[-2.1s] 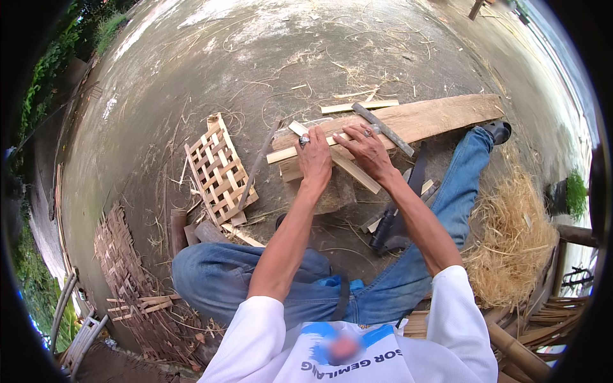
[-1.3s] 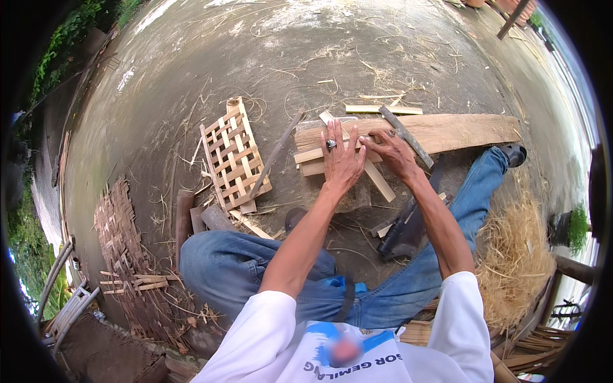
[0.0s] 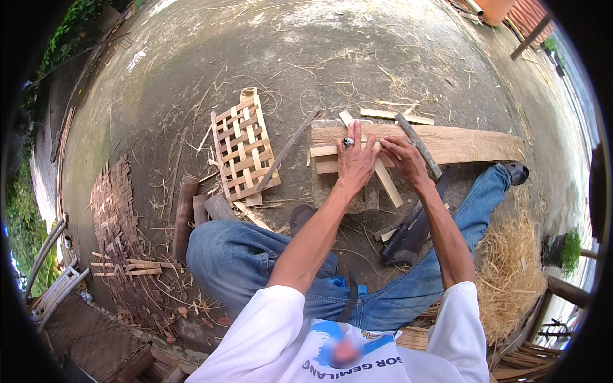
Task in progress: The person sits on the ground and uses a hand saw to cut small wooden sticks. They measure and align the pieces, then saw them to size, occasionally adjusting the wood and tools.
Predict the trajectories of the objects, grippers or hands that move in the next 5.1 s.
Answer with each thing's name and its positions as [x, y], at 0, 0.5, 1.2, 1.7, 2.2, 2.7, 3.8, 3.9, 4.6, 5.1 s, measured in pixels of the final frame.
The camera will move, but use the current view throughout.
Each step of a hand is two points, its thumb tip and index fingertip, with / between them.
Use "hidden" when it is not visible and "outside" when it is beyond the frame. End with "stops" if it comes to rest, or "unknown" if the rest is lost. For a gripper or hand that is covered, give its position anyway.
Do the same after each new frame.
hand saw with black handle: [420, 220] [420, 220] [420, 220] [420, 220] [420, 220] [420, 220] [438, 229] [442, 229] [416, 187] [411, 185]
gray-brown bamboo strip: hidden hidden hidden hidden hidden [394, 146] [385, 143] stops
bamboo strip with pale and gray faces: [375, 162] [375, 162] [375, 162] [375, 162] [375, 162] [370, 163] [363, 164] stops
left hand: [376, 149]/[372, 134] [374, 150]/[371, 134] [373, 151]/[370, 134] [373, 151]/[370, 135] [374, 150]/[371, 134] [371, 153]/[368, 133] [362, 143]/[361, 136] [362, 143]/[361, 136] [367, 142]/[365, 137] [368, 143]/[365, 137]
right hand: [385, 152]/[383, 141] [385, 153]/[382, 142] [384, 153]/[380, 143] [383, 153]/[380, 142] [385, 156]/[377, 140] [367, 187]/[379, 170] [435, 241]/[432, 247] [435, 242]/[431, 249] [412, 222]/[415, 222] [407, 226]/[413, 215]

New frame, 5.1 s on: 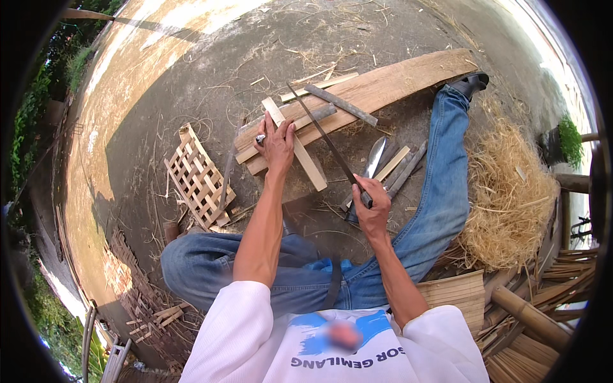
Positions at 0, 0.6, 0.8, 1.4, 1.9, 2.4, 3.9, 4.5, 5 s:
hand saw with black handle: [331, 148] [330, 146] [330, 145] [323, 134] [318, 127] [329, 148] [318, 122] [334, 157] [338, 166]
right hand: [356, 188]/[357, 175] [355, 187]/[354, 172] [355, 188]/[355, 173] [348, 178]/[347, 162] [343, 171]/[343, 158] [352, 188]/[352, 176] [342, 165]/[342, 153] [357, 198]/[356, 185] [359, 203]/[358, 190]

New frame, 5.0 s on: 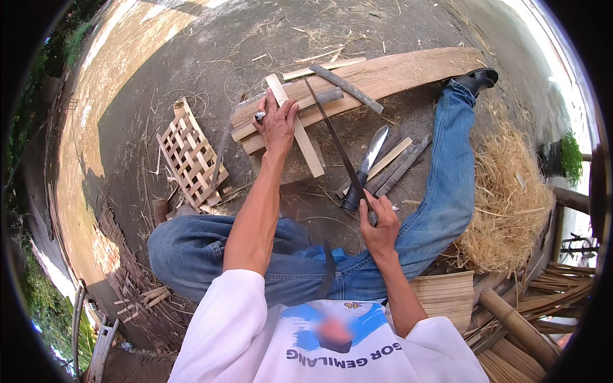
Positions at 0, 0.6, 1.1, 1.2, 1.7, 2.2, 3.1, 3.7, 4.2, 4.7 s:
hand saw with black handle: [340, 150] [331, 101] [329, 98] [333, 123] [341, 142] [343, 149] [341, 146] [400, 92] [385, 95] [379, 112]
short gray bamboo offcut: hidden hidden hidden hidden hidden hidden hidden [332, 91] [332, 91] [358, 97]
left hand: [296, 107]/[293, 102] [299, 105]/[295, 100] [298, 105]/[295, 101] [297, 106]/[295, 102] [296, 106]/[293, 102] [296, 106]/[292, 102] [297, 106]/[293, 103] [296, 106]/[292, 102] [312, 115]/[295, 104] [306, 116]/[295, 105]
right hand: [359, 191]/[359, 178] [344, 147]/[345, 134] [342, 141]/[343, 128] [351, 169]/[352, 156] [360, 188]/[361, 174] [360, 192]/[361, 178] [359, 191]/[359, 177] [394, 150]/[400, 136] [364, 140]/[376, 121] [356, 107]/[366, 97]

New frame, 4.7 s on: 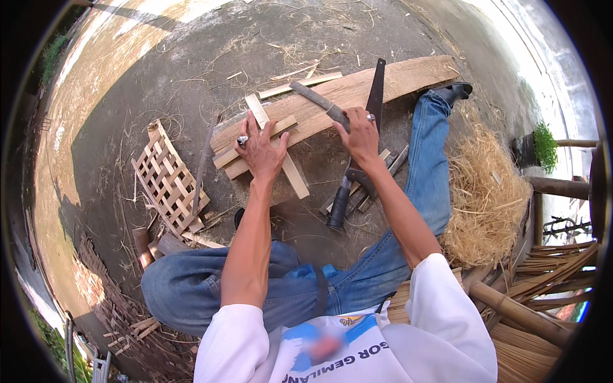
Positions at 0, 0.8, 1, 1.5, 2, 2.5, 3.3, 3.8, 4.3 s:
pale bamboo measuring strip: [255, 142] [256, 140] [258, 140] [251, 136] [239, 138] [234, 134] [252, 131] [309, 124] [290, 136]
gray-brown bamboo strip: hidden hidden hidden hidden hidden hidden [260, 110] [319, 109] [310, 125]
bamboo strip with pale and gray faces: [283, 153] [283, 153] [283, 153] [283, 153] [277, 147] [283, 137] [284, 120] stops
gray bamboo strip: [323, 101] [325, 105] [332, 104] [311, 123] [312, 117] [312, 117] [313, 116] [310, 103] [310, 103]
left hand: [286, 136]/[274, 125] [288, 136]/[275, 124] [290, 136]/[278, 123] [281, 126]/[266, 114] [265, 122]/[249, 112] [258, 114]/[243, 105] [282, 120]/[269, 107] [318, 123]/[310, 113] [292, 110]/[293, 107]
right hand: [336, 124]/[345, 113] [339, 128]/[344, 118] [341, 126]/[346, 119] [313, 145]/[318, 140] [294, 168]/[303, 151] [275, 170]/[275, 166] [317, 128]/[323, 126] [330, 115]/[319, 120] [331, 102]/[325, 112]

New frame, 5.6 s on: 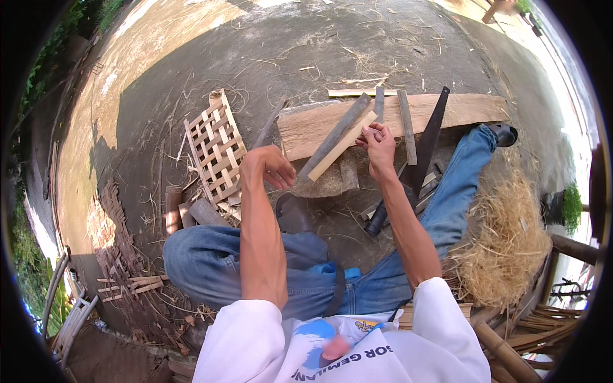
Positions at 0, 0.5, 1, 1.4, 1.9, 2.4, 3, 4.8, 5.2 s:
pale bamboo measuring strip: [343, 146] [332, 137] stops
bamboo strip with pale and gray faces: [334, 136] [332, 129] [367, 103] [367, 103] [366, 104] [366, 103] [366, 104] [366, 109] [364, 104]
gray bamboo strip: [379, 108] [379, 108] [379, 108] [379, 108] [379, 108] [379, 108] [379, 108] [379, 108] [381, 122]
left hand: [295, 172]/[292, 174] [300, 173]/[301, 174] [300, 172]/[302, 173] [301, 166]/[301, 171] [302, 166]/[302, 171] [297, 165]/[302, 173] [302, 163]/[302, 171] [341, 141]/[338, 126] [339, 137]/[335, 123]
right hand: [365, 125]/[368, 124] [353, 118]/[358, 117] [352, 118]/[356, 116] [351, 119]/[355, 117] [349, 118]/[355, 119] [348, 119]/[353, 124] [348, 119]/[352, 124] [354, 122]/[355, 128] [366, 146]/[382, 130]

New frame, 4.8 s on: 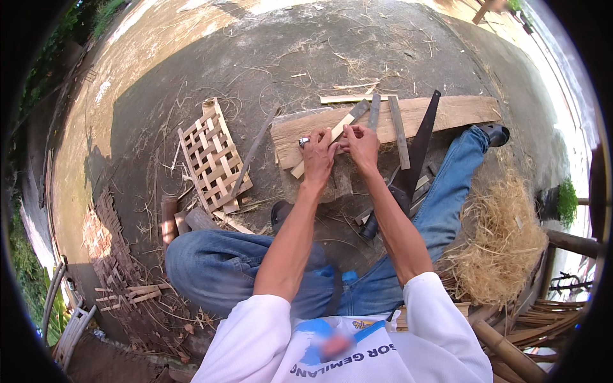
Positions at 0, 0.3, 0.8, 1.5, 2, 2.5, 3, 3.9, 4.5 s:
pale bamboo measuring strip: [326, 143] [322, 140] [325, 141] [325, 141] [324, 142] [318, 129] [318, 129] [318, 127] [314, 125]
gray bamboo strip: [373, 120] [371, 124] [351, 132] [347, 140] [347, 140] [347, 140] [347, 140] [337, 131] [341, 141]
left hand: [334, 144]/[330, 129] [332, 140]/[327, 127] [332, 143]/[330, 129] [334, 143]/[333, 129] [333, 143]/[331, 128] [328, 128]/[329, 116] [331, 129]/[331, 116] [329, 130]/[327, 117] [325, 120]/[321, 120]
right hand: [346, 125]/[347, 130] [358, 148]/[374, 132] [356, 161]/[362, 140] [361, 118]/[363, 125] [354, 112]/[357, 125] [353, 111]/[355, 119] [355, 111]/[357, 121] [345, 129]/[346, 118] [393, 203]/[397, 201]

